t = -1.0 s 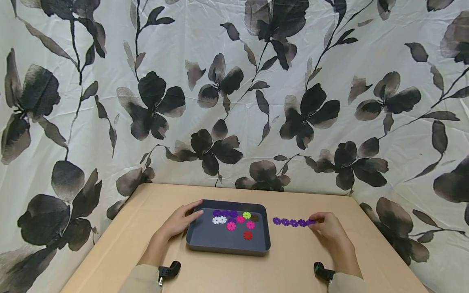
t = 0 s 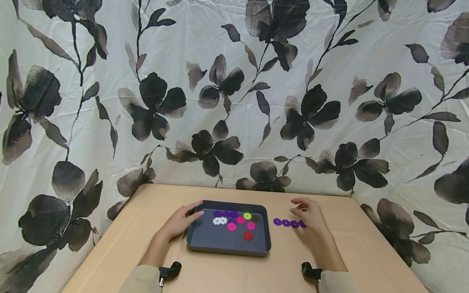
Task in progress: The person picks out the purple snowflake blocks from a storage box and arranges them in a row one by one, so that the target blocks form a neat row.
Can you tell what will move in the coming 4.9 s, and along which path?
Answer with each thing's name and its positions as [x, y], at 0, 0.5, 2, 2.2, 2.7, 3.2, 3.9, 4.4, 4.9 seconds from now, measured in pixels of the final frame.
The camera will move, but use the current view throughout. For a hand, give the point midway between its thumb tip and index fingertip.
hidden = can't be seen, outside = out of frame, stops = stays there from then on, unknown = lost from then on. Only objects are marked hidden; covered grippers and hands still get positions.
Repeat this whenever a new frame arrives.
purple snowflake block: [233, 221] [233, 221] [233, 220] [233, 220] [233, 221] [234, 222] [235, 224] [245, 214] [262, 204]
right hand: [291, 207] [267, 208] [232, 221] [232, 222] [230, 224] [232, 226] [233, 225] [243, 216] [261, 207]

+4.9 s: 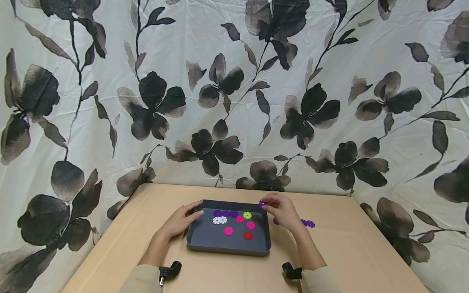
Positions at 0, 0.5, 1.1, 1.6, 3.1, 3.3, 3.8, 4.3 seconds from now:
purple snowflake block: [262, 203] [280, 200] [302, 201] [312, 208] [318, 223] stops
right hand: [261, 206] [279, 202] [302, 202] [312, 207] [321, 225] [321, 221] [304, 202] [266, 203]

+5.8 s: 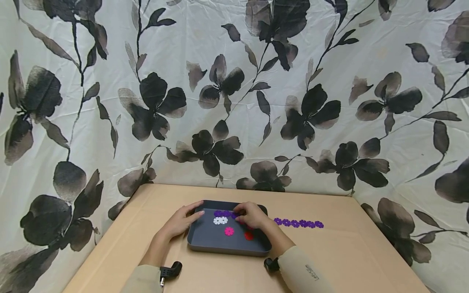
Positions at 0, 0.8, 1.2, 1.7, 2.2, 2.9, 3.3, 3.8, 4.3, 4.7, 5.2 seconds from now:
purple snowflake block: [234, 215] [235, 219] [237, 218] [243, 211] [264, 202] [297, 199] [309, 201] [320, 208] [325, 217] [328, 221] [328, 222]
right hand: [233, 217] [233, 221] [233, 221] [240, 212] [263, 203] [297, 198] [310, 201] [321, 208] [327, 219] [329, 223] [330, 224]

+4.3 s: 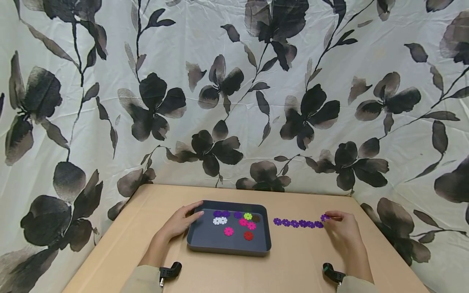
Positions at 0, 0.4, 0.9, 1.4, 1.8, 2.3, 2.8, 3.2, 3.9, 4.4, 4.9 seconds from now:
right hand: [326, 219] [329, 223] [330, 224] [329, 220] [319, 203] [287, 199] [263, 204] [247, 209] [236, 214] [234, 217] [233, 217]

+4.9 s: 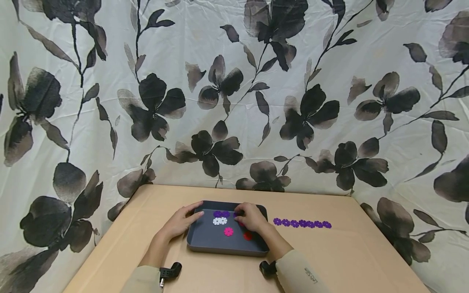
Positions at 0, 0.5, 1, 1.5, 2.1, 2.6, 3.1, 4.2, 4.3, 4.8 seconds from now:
purple snowflake block: [237, 216] [238, 216] [238, 217] [237, 218] [249, 207] [264, 200] [291, 193] [324, 203] [325, 205] [329, 211]
right hand: [233, 217] [233, 218] [233, 222] [232, 222] [245, 208] [263, 202] [290, 194] [326, 204] [327, 205] [330, 213]

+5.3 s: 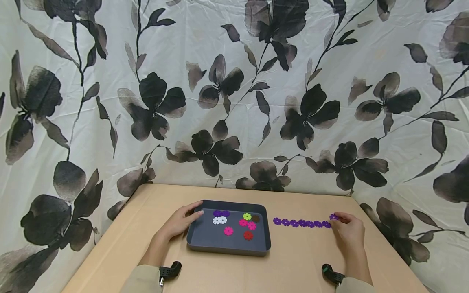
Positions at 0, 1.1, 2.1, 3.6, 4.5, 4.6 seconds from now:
right hand: [335, 219] [337, 225] [310, 204] [231, 210] [224, 216] [225, 217]

